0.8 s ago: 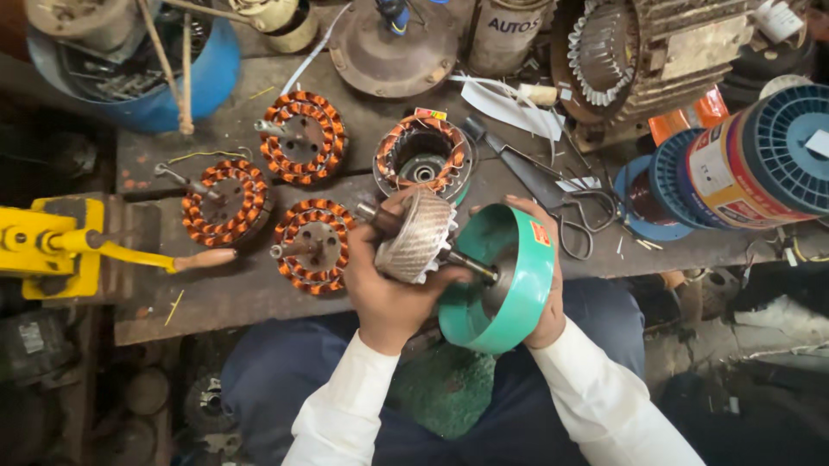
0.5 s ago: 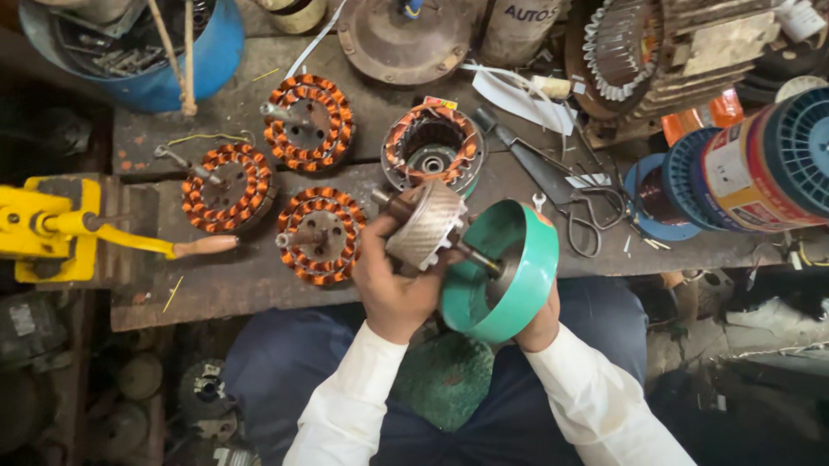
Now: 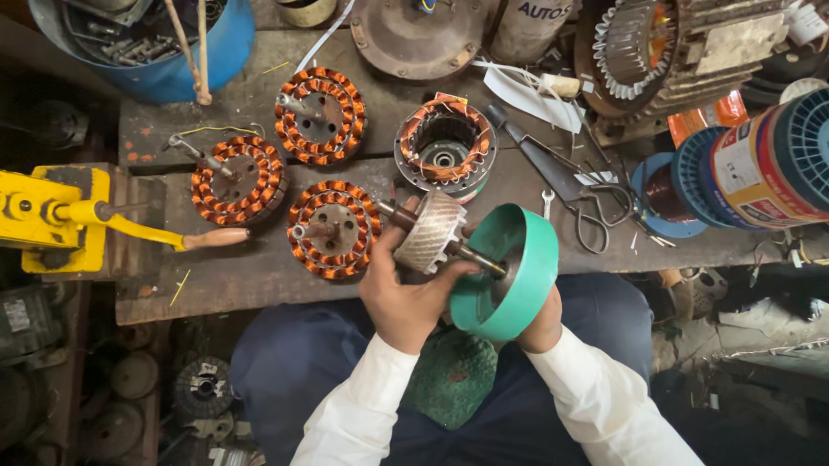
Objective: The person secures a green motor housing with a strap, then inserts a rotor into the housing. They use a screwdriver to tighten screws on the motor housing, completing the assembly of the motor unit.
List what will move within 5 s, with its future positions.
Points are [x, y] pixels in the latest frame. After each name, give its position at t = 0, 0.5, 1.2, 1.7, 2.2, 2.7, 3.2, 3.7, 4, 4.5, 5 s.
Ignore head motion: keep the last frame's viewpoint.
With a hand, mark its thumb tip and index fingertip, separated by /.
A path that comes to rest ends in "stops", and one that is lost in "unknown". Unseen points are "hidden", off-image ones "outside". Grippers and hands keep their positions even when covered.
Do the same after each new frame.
green end cover with rotor: [484, 261] [494, 256] [603, 230] [607, 156] [589, 143] [590, 155] stops
green stator housing with cable: [444, 150] [444, 150] [444, 150] [444, 150] [439, 146] [461, 149] [440, 178] [448, 175] [443, 168] [445, 170] [437, 181]
left hand: [475, 262]/[407, 219] [460, 263]/[409, 219] [471, 287]/[450, 233] [447, 226]/[424, 186] [464, 203]/[451, 172] [488, 195]/[459, 170] [447, 190]/[441, 165] [478, 202]/[456, 183] [437, 184]/[434, 152] [394, 219]/[421, 157] [383, 233]/[407, 162]
right hand: [516, 258]/[494, 219] [527, 252]/[497, 218] [650, 241]/[598, 211] [670, 166]/[652, 143] [613, 138]/[653, 126] [617, 150]/[660, 139] [595, 194]/[605, 185] [440, 334]/[433, 328] [443, 314]/[456, 286] [499, 248]/[469, 259] [475, 271]/[462, 264]

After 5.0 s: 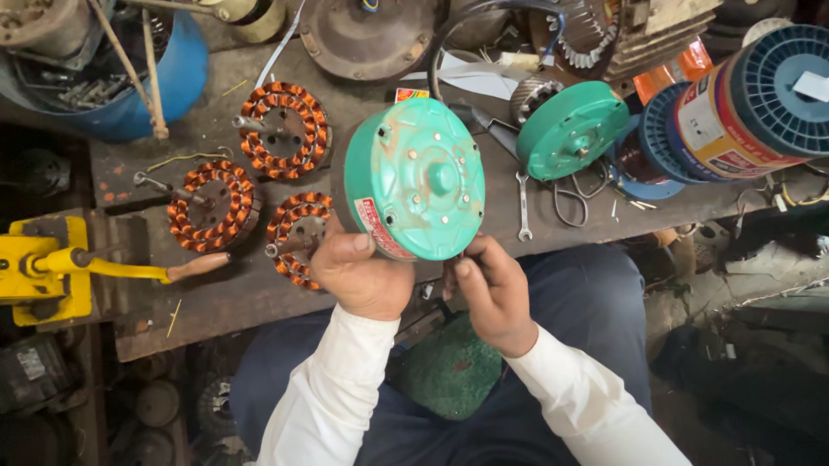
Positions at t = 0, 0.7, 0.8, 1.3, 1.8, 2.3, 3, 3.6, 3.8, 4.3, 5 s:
green stator housing with cable: [409, 180] [418, 191] [419, 189] [425, 192] [423, 190] [423, 173] [429, 173] [417, 177] stops
left hand: [361, 242]/[378, 165] [359, 252]/[379, 170] [359, 252]/[380, 171] [357, 252]/[384, 167] [365, 253]/[386, 172] [460, 205]/[433, 180] [479, 209]/[453, 188] [453, 330]/[464, 317] [452, 323]/[471, 317] [446, 313]/[463, 306] [473, 352]/[482, 338]
right hand: [464, 262]/[451, 256] [464, 270]/[454, 260] [463, 269]/[453, 262] [463, 279]/[450, 272] [461, 289]/[452, 267] [437, 327]/[433, 300] [443, 364]/[446, 328] [471, 387]/[475, 352] [479, 395]/[484, 372] [488, 386]/[484, 377] [482, 379]/[469, 372]

